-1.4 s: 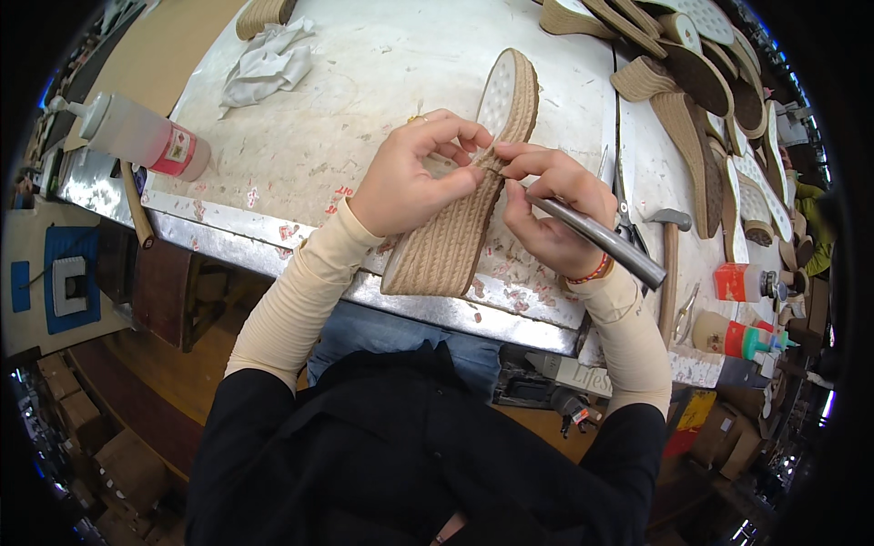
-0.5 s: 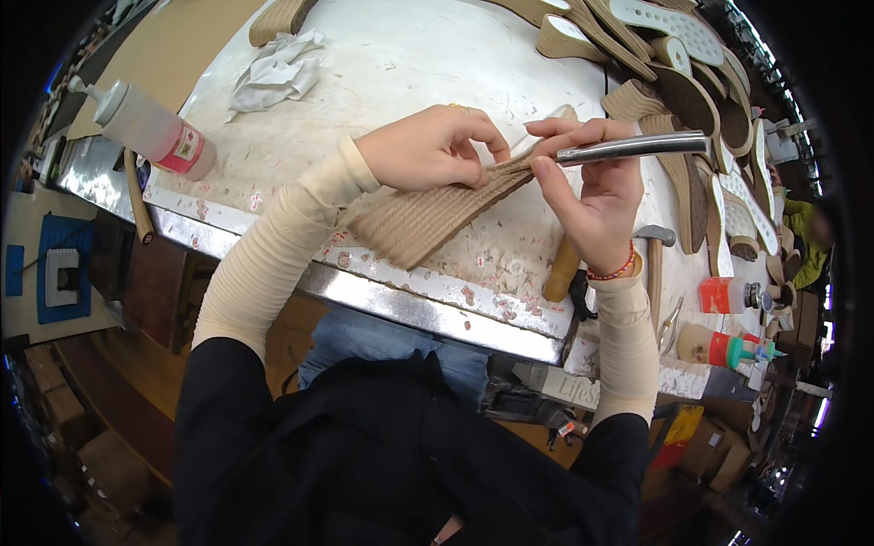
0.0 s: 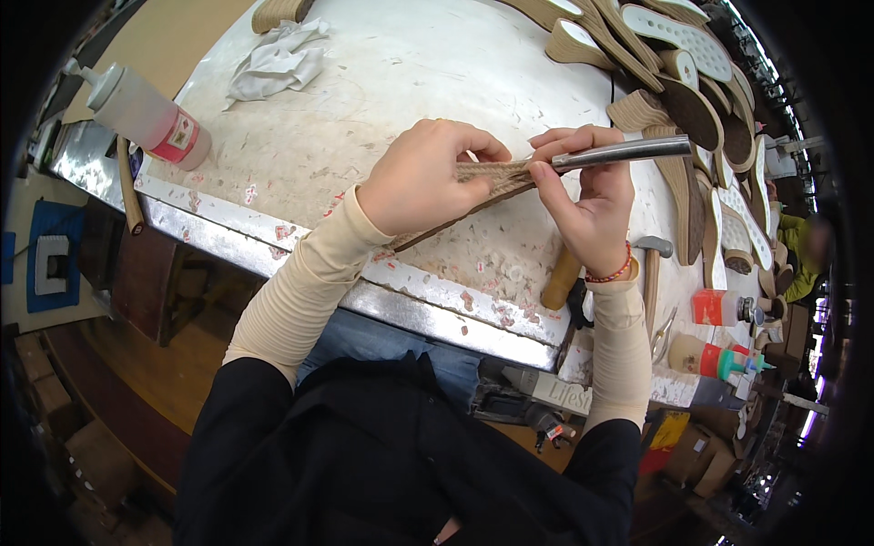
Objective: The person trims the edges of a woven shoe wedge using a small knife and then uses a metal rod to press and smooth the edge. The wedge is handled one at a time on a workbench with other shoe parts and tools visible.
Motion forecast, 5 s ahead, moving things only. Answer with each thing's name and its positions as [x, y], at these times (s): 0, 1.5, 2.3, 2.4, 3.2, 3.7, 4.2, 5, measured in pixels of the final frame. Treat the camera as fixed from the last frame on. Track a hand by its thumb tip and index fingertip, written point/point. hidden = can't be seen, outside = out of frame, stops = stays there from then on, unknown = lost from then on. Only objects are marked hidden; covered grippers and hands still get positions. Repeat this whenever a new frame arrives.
metal rod tool with pointed tip: [609, 153] [614, 186] [619, 175] [619, 178] [606, 192] [615, 162] [605, 149] [609, 146]
right hand: [533, 169]/[561, 140] [532, 177]/[569, 165] [536, 170]/[572, 156] [533, 172]/[571, 158] [523, 171]/[557, 165] [532, 171]/[555, 147] [528, 168]/[554, 138] [532, 165]/[559, 137]

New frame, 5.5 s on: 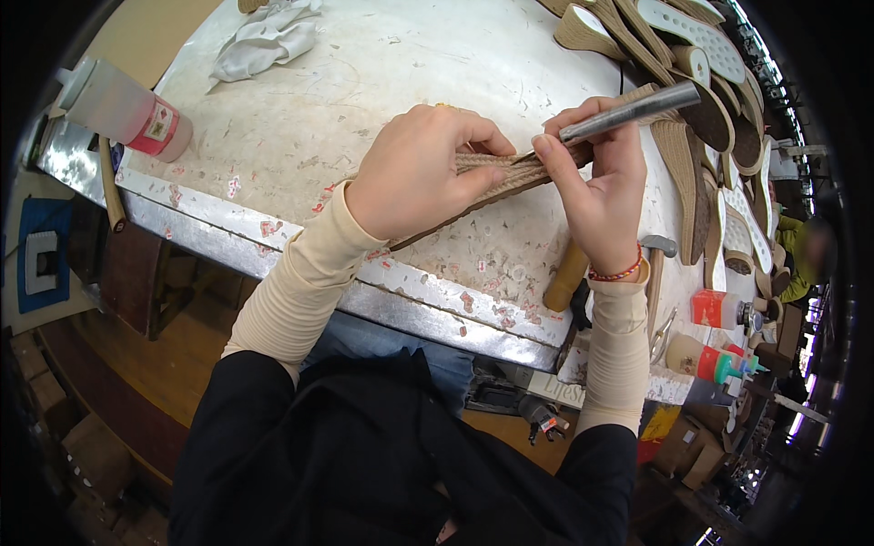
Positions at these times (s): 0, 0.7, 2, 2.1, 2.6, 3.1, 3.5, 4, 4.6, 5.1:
left hand: [497, 172]/[495, 152] [497, 162]/[498, 152] [496, 163]/[502, 151] [494, 163]/[498, 151] [502, 151]/[496, 152] [498, 158]/[501, 154] [501, 156]/[494, 154] [497, 151]/[501, 146] [498, 165]/[498, 153] [505, 173]/[499, 158]
right hand: [539, 140]/[569, 114] [539, 143]/[567, 108] [540, 134]/[568, 105] [537, 134]/[567, 107] [546, 139]/[579, 110] [544, 133]/[578, 108] [561, 131]/[593, 108] [550, 139]/[580, 111] [540, 144]/[571, 116] [533, 146]/[568, 117]

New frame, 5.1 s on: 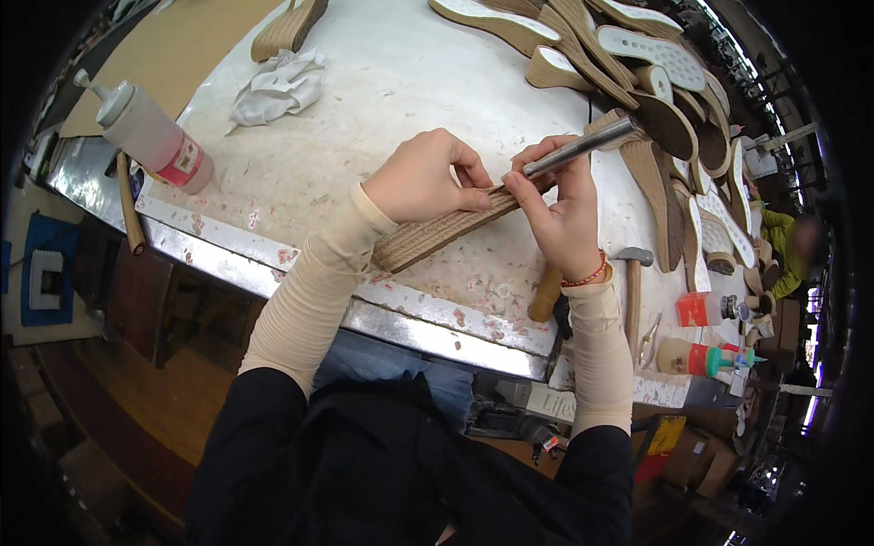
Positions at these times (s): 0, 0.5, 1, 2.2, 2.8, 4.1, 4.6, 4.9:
metal rod tool with pointed tip: [569, 152] [612, 168] [595, 197] [592, 200] [607, 194] [606, 225] [604, 219] [604, 215]
left hand: [485, 204]/[481, 192] [488, 206]/[488, 195] [485, 204]/[493, 195] [492, 212]/[492, 197] [495, 208]/[493, 200] [498, 196]/[510, 183] stops
right hand: [507, 178]/[534, 150] [549, 174]/[580, 154] [525, 198]/[561, 178] [522, 199]/[558, 182] [544, 194]/[575, 177] [532, 204]/[568, 200] [533, 203]/[570, 198] [532, 201]/[570, 192]

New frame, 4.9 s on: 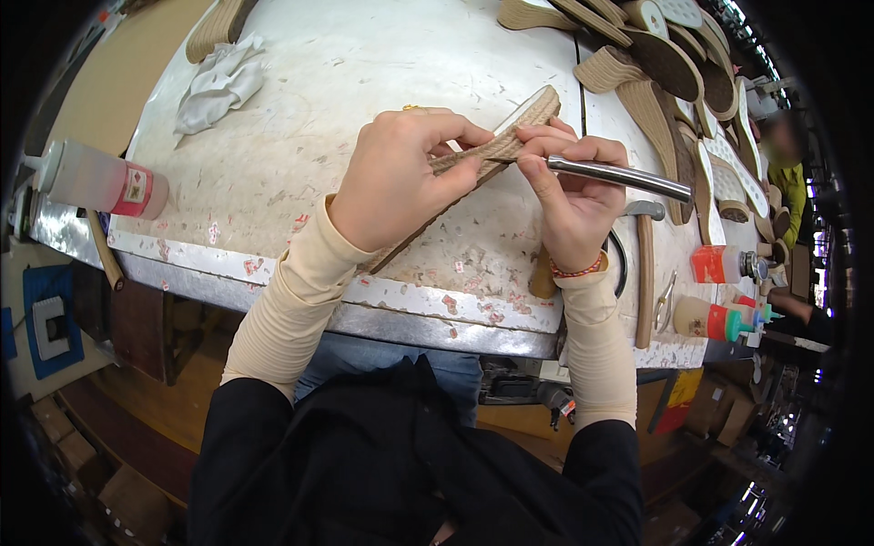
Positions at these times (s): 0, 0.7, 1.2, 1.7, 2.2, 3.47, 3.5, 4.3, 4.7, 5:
woven jute shoe wedge: [462, 176] [464, 179] [460, 180] [459, 176] [463, 178] [453, 192] [454, 192] [470, 179] stops
metal rod tool with pointed tip: [609, 173] [610, 144] [611, 145] [611, 160] [603, 117] [567, 116] [569, 118] [613, 149] [605, 150] [604, 152]
left hand: [470, 160]/[483, 140] [472, 165]/[482, 147] [484, 158]/[485, 145] [473, 161]/[479, 145] [474, 161]/[480, 150] [462, 173]/[470, 154] [461, 172]/[470, 154] [476, 176]/[486, 153] stops
right hand: [519, 162]/[564, 147] [517, 150]/[557, 125] [520, 150]/[559, 127] [516, 154]/[562, 127] [519, 136]/[559, 111] [496, 143]/[535, 111] [496, 143]/[536, 111] [528, 154]/[572, 129] [521, 156]/[564, 128] [520, 153]/[563, 134]

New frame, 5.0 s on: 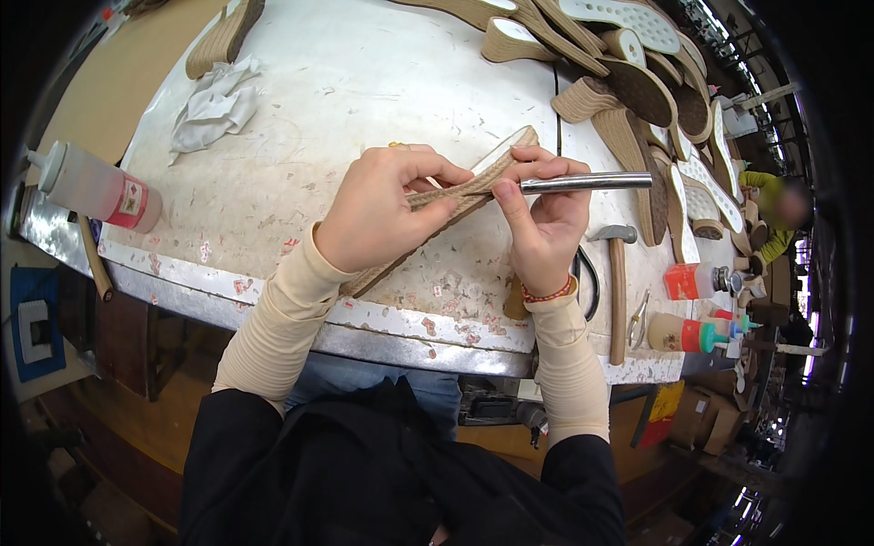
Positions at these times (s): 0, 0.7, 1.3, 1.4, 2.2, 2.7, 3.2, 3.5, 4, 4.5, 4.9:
metal rod tool with pointed tip: [575, 182] [579, 169] [575, 162] [591, 166] [581, 197] [583, 171] [583, 174] [583, 180] [591, 165] [583, 176] [572, 148]
left hand: [452, 201]/[465, 181] [456, 194]/[463, 181] [460, 193]/[465, 181] [457, 194]/[464, 182] [465, 198]/[467, 183] [454, 197]/[461, 182] [455, 197]/[462, 183] [458, 202]/[462, 186] [462, 205]/[463, 188] [470, 212]/[465, 189] [472, 203]/[465, 189]
right hand: [497, 184]/[537, 165] [506, 176]/[544, 150] [494, 173]/[534, 148] [514, 169]/[550, 148] [495, 189]/[534, 171] [499, 179]/[544, 160] [505, 180]/[546, 158] [501, 179]/[542, 158] [515, 172]/[552, 149] [504, 183]/[543, 155] [499, 168]/[532, 143]

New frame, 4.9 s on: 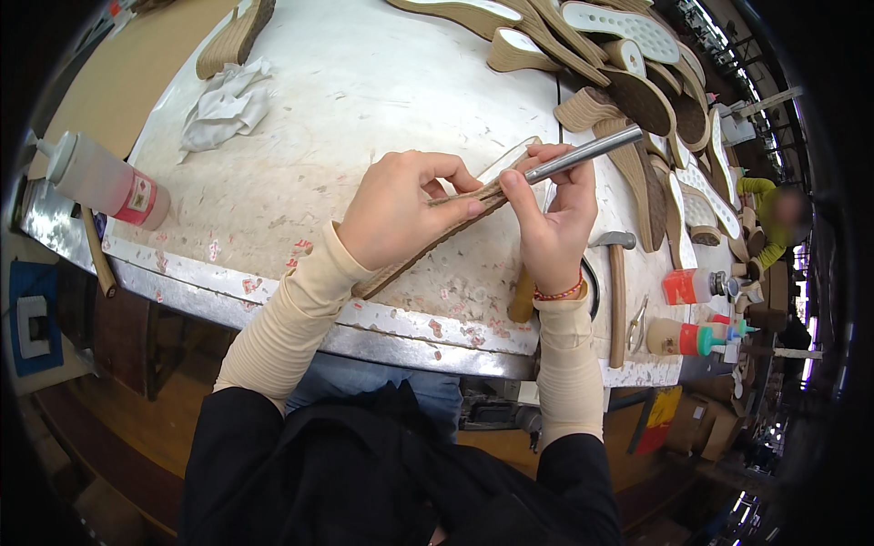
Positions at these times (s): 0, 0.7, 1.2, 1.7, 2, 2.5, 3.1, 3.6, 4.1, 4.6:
metal rod tool with pointed tip: [575, 157] [626, 180] [613, 171] [596, 163] [593, 165] [584, 172] [588, 175] [554, 182] [562, 182] [582, 170]
left hand: [479, 209]/[471, 195] [464, 160]/[465, 173] [453, 184]/[446, 181] [444, 180]/[438, 178] [444, 185]/[439, 182] [453, 198]/[452, 185] [456, 204]/[449, 185] [469, 227]/[472, 193] [463, 216]/[455, 205] [445, 175]/[436, 174]
right hand: [505, 176]/[537, 152] [585, 168]/[607, 162] [572, 161]/[595, 153] [552, 153]/[577, 151] [549, 158]/[574, 155] [536, 167]/[562, 161] [541, 174]/[563, 165] [491, 202]/[518, 177] [495, 196]/[522, 176] [532, 166]/[551, 157]

